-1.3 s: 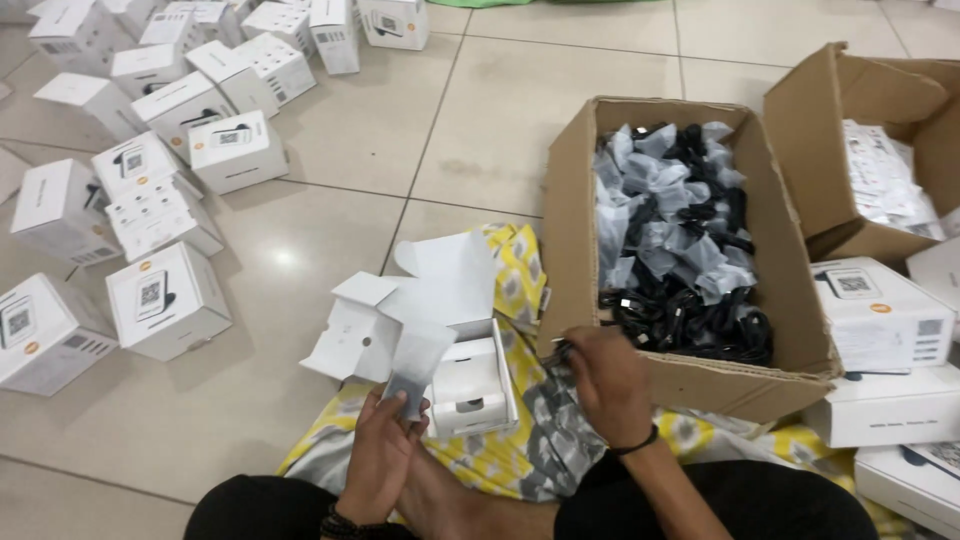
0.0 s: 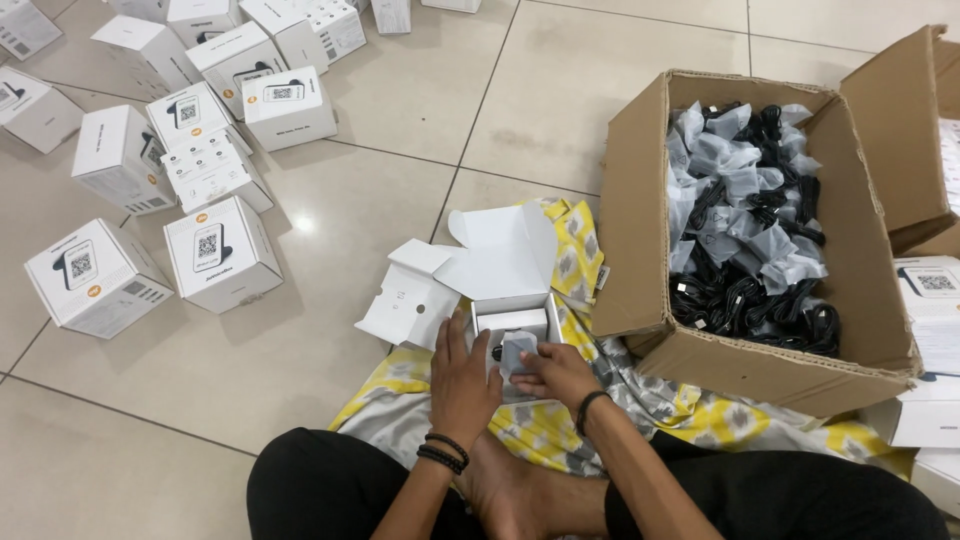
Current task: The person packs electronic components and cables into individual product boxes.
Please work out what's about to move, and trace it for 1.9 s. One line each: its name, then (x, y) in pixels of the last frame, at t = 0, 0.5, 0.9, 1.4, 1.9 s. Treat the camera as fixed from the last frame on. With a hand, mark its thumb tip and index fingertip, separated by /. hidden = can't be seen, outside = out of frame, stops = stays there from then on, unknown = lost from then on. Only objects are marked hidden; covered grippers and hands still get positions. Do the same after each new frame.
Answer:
component in translucent plastic sleeve: (518, 354) (516, 329) (518, 326) hidden hidden
white folded cardboard insert: (410, 297) (410, 297) (410, 297) (406, 303) (419, 271)
left hand: (494, 369)/(483, 331) (498, 369)/(486, 323) (502, 381)/(492, 334) (420, 354)/(396, 334) (452, 329)/(386, 306)
right hand: (522, 353)/(520, 360) (519, 322)/(517, 334) (520, 332)/(519, 319) (429, 282)/(430, 251) (468, 297)/(465, 280)

